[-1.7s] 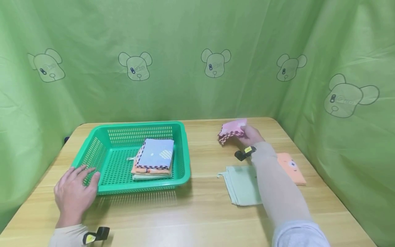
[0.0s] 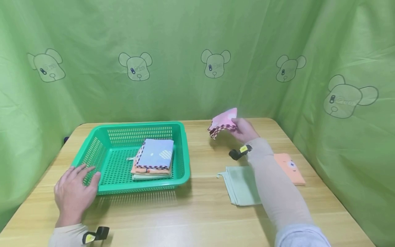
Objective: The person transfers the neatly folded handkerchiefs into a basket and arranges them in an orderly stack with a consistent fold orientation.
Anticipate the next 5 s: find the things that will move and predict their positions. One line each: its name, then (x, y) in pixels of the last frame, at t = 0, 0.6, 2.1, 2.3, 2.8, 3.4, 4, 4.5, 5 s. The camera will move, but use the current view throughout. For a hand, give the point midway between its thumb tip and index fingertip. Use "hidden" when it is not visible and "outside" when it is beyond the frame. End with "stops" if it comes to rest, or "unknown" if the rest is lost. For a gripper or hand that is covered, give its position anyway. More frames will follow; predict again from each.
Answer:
pink handkerchief with checkered trim: (223, 121) (221, 119) (200, 114) (198, 113) (193, 113) (185, 115) (177, 119) (171, 123) (166, 127)
right hand: (240, 118) (237, 115) (218, 109) (216, 109) (211, 109) (204, 112) (195, 115) (189, 119) (184, 123)

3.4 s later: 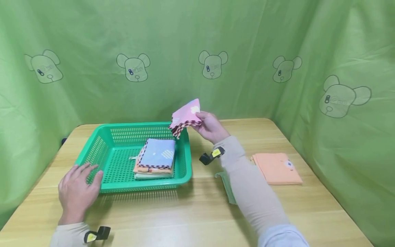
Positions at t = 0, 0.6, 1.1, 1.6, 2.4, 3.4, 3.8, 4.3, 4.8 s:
pink handkerchief with checkered trim: (185, 116) (178, 119) (171, 124) (166, 128) (155, 137) (156, 147) (156, 148) (157, 150) (158, 150)
right hand: (204, 112) (195, 115) (189, 119) (184, 124) (173, 130) (173, 144) (175, 145) (174, 143) (173, 139)

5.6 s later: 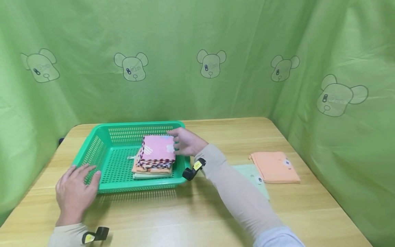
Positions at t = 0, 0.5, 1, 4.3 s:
right hand: (179, 133) (189, 129) (216, 129) (289, 154)

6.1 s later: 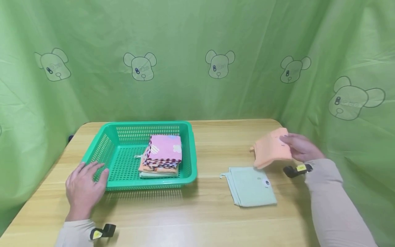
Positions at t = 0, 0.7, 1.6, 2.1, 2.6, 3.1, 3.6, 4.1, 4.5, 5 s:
orange bear handkerchief: (272, 148) (264, 143) (250, 137) (243, 134) (236, 131) (228, 129) (223, 128) (216, 126) (208, 124) (198, 126)
right hand: (286, 136) (279, 131) (263, 125) (256, 123) (249, 120) (243, 117) (237, 115) (230, 112) (224, 110) (213, 113)

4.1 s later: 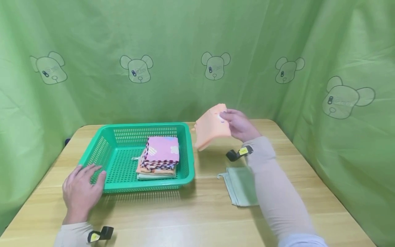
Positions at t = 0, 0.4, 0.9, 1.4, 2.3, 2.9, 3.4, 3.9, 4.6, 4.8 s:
orange bear handkerchief: (212, 126) (205, 125) (195, 127) (180, 131) (164, 137) (157, 139) (157, 143) (159, 148) stops
right hand: (226, 112) (220, 111) (210, 114) (196, 118) (181, 123) (174, 125) (174, 131) (178, 136) (182, 128) (182, 127)

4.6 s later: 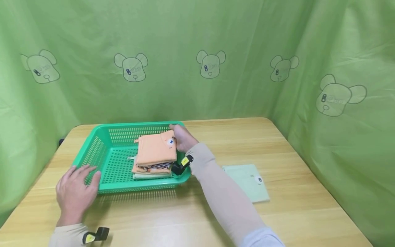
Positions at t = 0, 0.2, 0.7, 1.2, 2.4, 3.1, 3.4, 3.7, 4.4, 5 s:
light green handkerchief: (248, 182) (248, 182) (248, 182) (248, 182) (248, 182) (237, 183) (238, 178) (240, 168) (238, 159) (237, 150)
right hand: (178, 127) (178, 126) (186, 123) (197, 126) (259, 156) (261, 173) (259, 164) (258, 155) (257, 149) (256, 146)

